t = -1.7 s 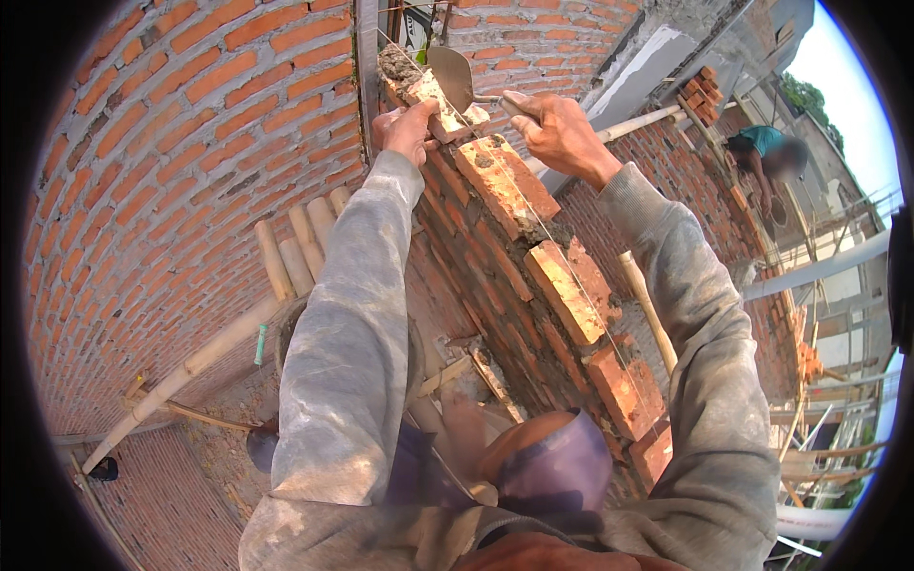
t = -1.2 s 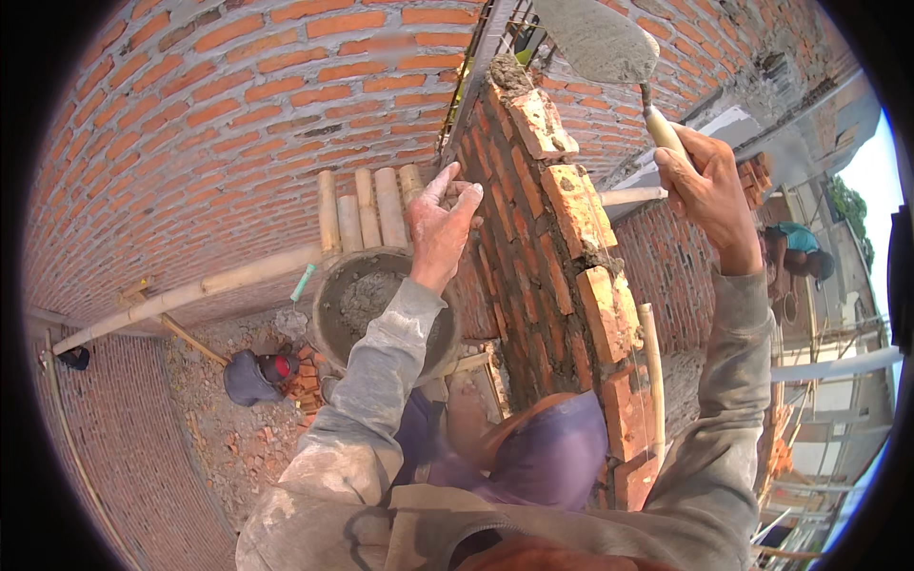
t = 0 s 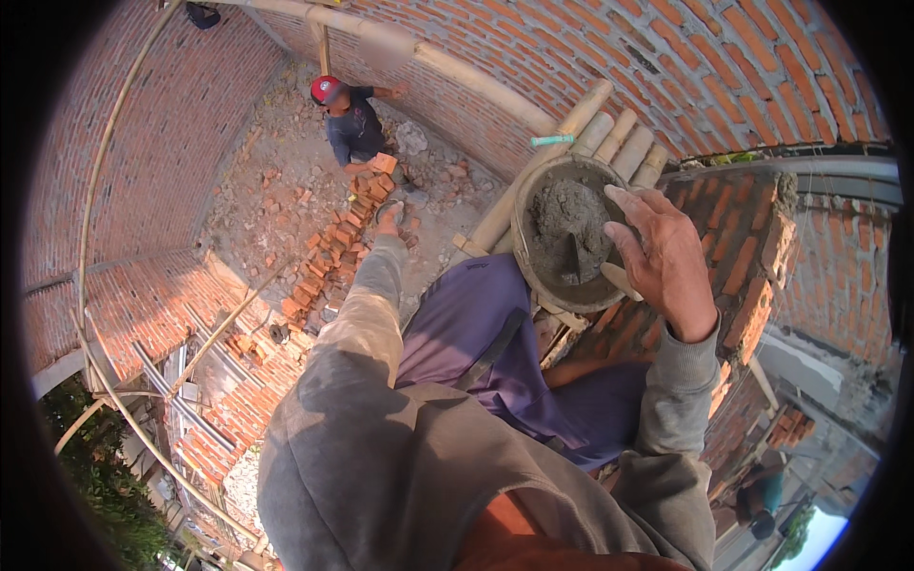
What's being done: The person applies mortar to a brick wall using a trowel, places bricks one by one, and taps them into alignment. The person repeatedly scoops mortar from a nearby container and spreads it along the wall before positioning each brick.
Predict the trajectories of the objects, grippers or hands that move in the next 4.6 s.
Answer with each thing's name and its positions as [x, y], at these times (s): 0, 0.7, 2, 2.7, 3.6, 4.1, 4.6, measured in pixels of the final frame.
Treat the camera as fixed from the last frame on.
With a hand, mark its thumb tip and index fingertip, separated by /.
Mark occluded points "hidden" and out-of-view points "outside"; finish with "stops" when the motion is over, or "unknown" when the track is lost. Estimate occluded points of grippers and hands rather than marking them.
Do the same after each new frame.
steel trowel with wooden handle: [594, 267] [594, 267] [594, 267] [594, 267] [594, 267] [594, 267] [596, 286]
red clay brick: [383, 164] [418, 204] [718, 249] [842, 242] [791, 193] stops
left hand: [395, 206]/[395, 215] [415, 166]/[414, 173] [605, 315]/[594, 245] [604, 448]/[610, 419] [659, 416]/[665, 389] [648, 400]/[657, 378] [641, 390]/[637, 372]
right hand: [620, 226]/[617, 186] [686, 200]/[694, 191] [695, 265]/[688, 249] [826, 248]/[833, 235] [779, 186]/[786, 185] [777, 190]/[787, 198] [692, 278]/[696, 253]

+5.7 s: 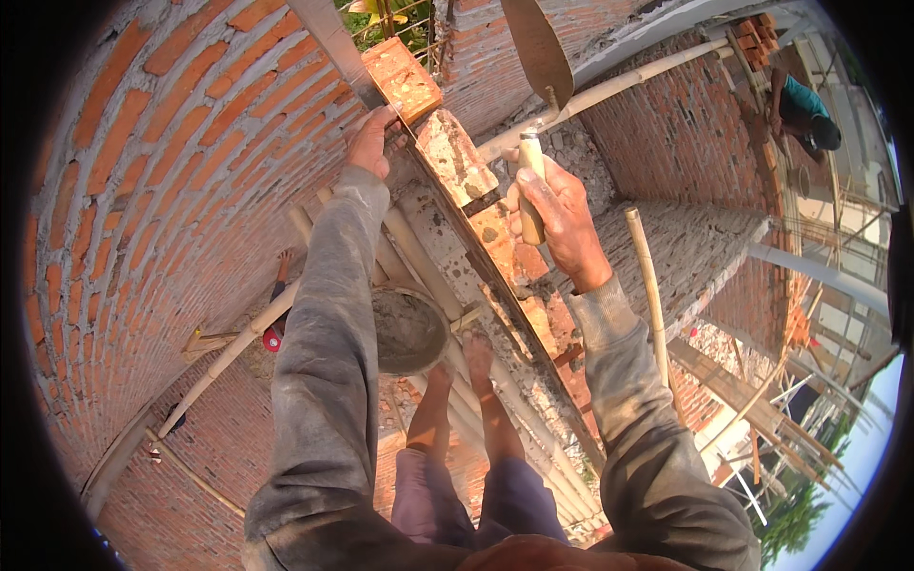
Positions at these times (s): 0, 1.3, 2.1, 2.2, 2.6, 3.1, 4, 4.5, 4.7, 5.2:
steel trowel with wooden handle: [544, 103] [442, 95] [513, 61] [494, 57] [595, 11] outside outside [452, 207] [395, 238] [329, 311]
left hand: [397, 103]/[393, 107] [402, 98]/[389, 106] [406, 94]/[395, 98] [406, 93]/[393, 99] [404, 90]/[392, 97] [394, 77]/[384, 78] [397, 77]/[387, 74] [400, 283]/[448, 219] [383, 272]/[408, 246] [312, 332]/[304, 305]
right hand: [516, 179]/[508, 173] [449, 153]/[453, 120] [499, 127]/[502, 115] [499, 115]/[503, 102] [538, 72]/[525, 52] outside [408, 15]/[405, 6] [463, 283]/[464, 269] [417, 305]/[430, 282] [401, 93]/[419, 41]

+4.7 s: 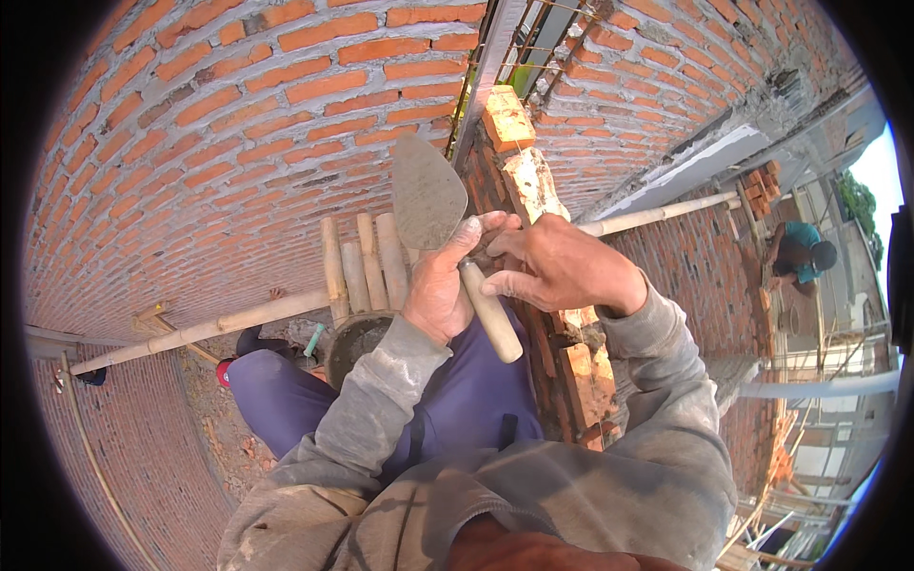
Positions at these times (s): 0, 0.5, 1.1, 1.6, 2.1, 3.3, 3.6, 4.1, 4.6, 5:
steel trowel with wooden handle: [454, 243] [332, 305] [341, 310] [310, 400] [248, 447] [244, 455] [242, 457] [251, 446] stops
red clay brick: [506, 118] [503, 114] [536, 131] [277, 310] [196, 363] [197, 378] [194, 383] [206, 368] [211, 364] [210, 358]
left hand: [470, 220]/[498, 215] [343, 260]/[348, 234] [386, 306]/[342, 225] [249, 369]/[266, 287] [178, 425]/[172, 345] [185, 438]/[169, 360] [179, 433]/[165, 356] [185, 421]/[176, 339] [193, 419]/[186, 337] [190, 415]/[182, 332]
right hand: [493, 271]/[507, 260] [492, 138]/[517, 106] [561, 173]/[562, 121] [526, 125]/[507, 117] [509, 118]/[504, 110] [496, 105]/[509, 105] [536, 101]/[549, 98] [502, 112]/[501, 104] [505, 105]/[512, 101] [515, 115]/[517, 108]

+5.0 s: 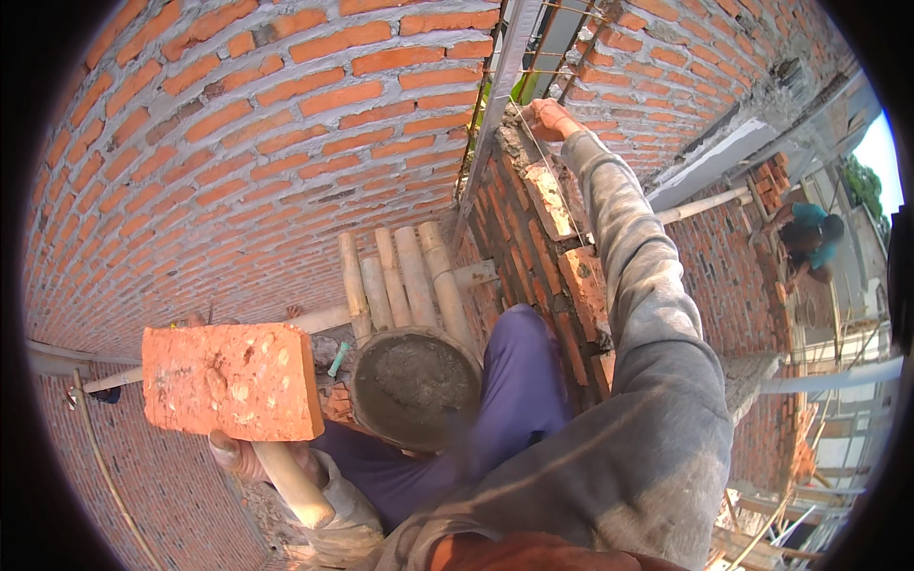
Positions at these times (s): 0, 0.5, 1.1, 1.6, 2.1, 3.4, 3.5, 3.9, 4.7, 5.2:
steel trowel with wooden handle: [281, 465] [288, 456] [293, 469] [294, 451] [307, 433] [316, 433] [316, 438] [311, 446] [343, 412] [342, 415]
red clay brick: [231, 381] [241, 368] [240, 381] [250, 364] [269, 345] [278, 344] [278, 351] [269, 360] [318, 320] [314, 325]
left hand: [213, 442]/[201, 355] [224, 430]/[214, 353] [220, 439]/[216, 360] [233, 419]/[236, 346] [252, 398]/[256, 329] [263, 398]/[270, 324] [263, 406]/[270, 329] [253, 413]/[262, 337] [297, 364]/[310, 294] [294, 374]/[302, 303]
right hand: [529, 123]/[531, 116] [513, 128]/[520, 116] [506, 127]/[521, 116] [523, 122]/[538, 121] [535, 123]/[543, 118] [503, 153]/[506, 114] [502, 149]/[504, 116] [521, 124]/[516, 116] [511, 141]/[522, 132] [517, 127]/[519, 118]

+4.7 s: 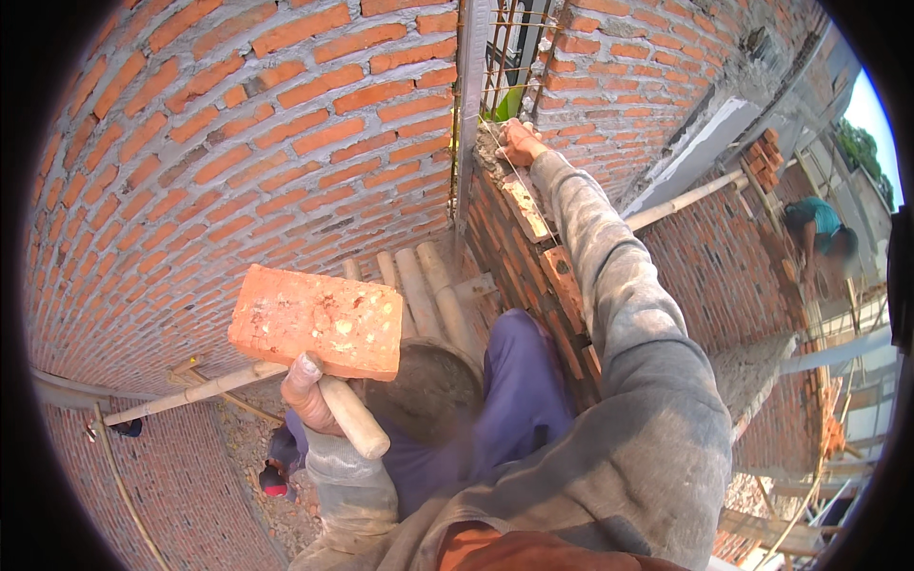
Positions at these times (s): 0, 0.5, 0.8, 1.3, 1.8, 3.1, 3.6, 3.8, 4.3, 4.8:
steel trowel with wooden handle: [340, 401] [340, 405] [340, 405] [353, 378] [395, 374] [332, 381] [312, 406] [301, 410] [283, 395] [305, 378]
red clay brick: [316, 323] [313, 328] [314, 327] [338, 301] [393, 309] [542, 155] [508, 144] [505, 143] [497, 142] [497, 144]
left hand: [298, 357]/[310, 304] [296, 367]/[304, 311] [300, 366]/[305, 311] [327, 330]/[332, 283] [395, 327]/[392, 286] [315, 333]/[306, 292] [284, 371]/[275, 320] [265, 373]/[258, 331] [259, 373]/[247, 339] [279, 347]/[273, 310]
right hand: [494, 157]/[503, 147] [497, 143]/[498, 134] [515, 147]/[513, 137] [537, 148]/[538, 130] [520, 196]/[536, 155] [526, 151]/[532, 137] [497, 142]/[498, 125] [489, 139]/[496, 125] [482, 140]/[488, 120] [480, 143]/[486, 126]

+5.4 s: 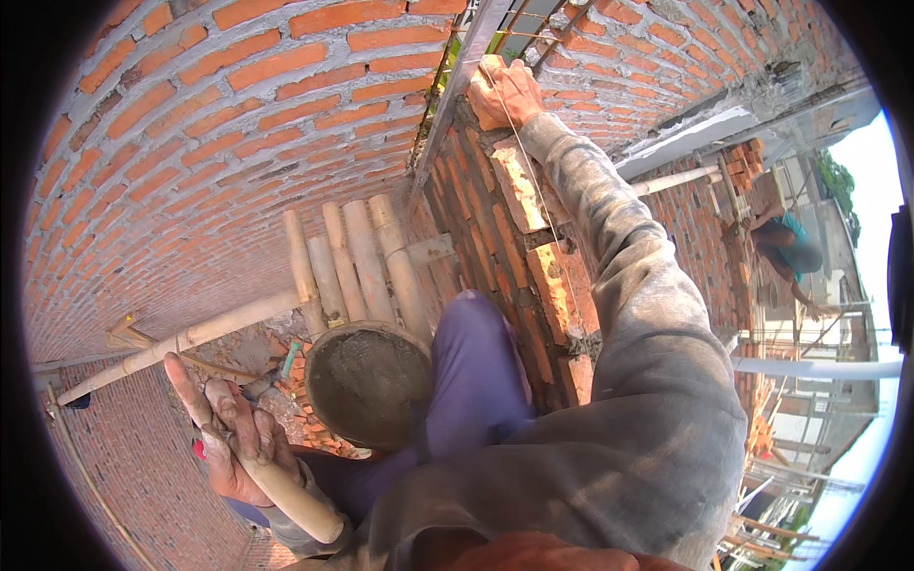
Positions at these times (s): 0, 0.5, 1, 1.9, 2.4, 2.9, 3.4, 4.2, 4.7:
steel trowel with wooden handle: [246, 451] [245, 463] [275, 387] [433, 218] [425, 166] [420, 278] [379, 303] [393, 309] [393, 309]
round mortar bucket: [370, 385] [370, 385] [370, 385] [352, 365] [355, 360] [358, 320] [352, 290] stops
left hand: [204, 430]/[173, 361] [208, 447]/[171, 372] [301, 381]/[272, 324] [310, 328]/[286, 313] [321, 330]/[303, 310] [336, 248]/[326, 234] [333, 232]/[310, 194] [304, 295]/[294, 294] [304, 297]/[289, 298]
right hand: [477, 84]/[485, 71] [476, 93]/[479, 76] [493, 72]/[500, 50] [427, 243]/[428, 260] [410, 181]/[404, 193] [426, 340]/[435, 336] [381, 321]/[389, 308] [503, 64]/[504, 63] [483, 102]/[494, 91]

